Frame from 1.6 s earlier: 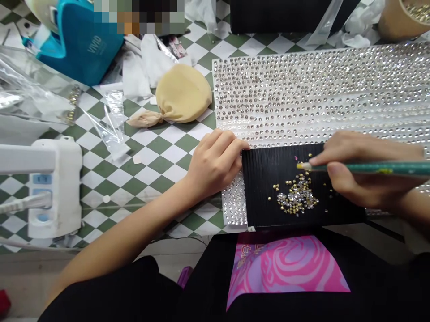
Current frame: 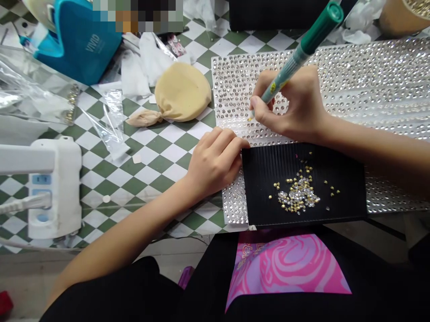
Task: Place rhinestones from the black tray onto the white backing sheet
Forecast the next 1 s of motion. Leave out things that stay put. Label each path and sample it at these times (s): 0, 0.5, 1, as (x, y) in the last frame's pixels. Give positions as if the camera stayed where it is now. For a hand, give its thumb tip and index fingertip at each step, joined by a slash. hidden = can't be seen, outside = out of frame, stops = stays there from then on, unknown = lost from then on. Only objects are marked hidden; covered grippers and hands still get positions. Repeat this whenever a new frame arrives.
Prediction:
right hand: (251, 103)/(261, 112) (291, 110)/(299, 121) (324, 187)/(318, 190)

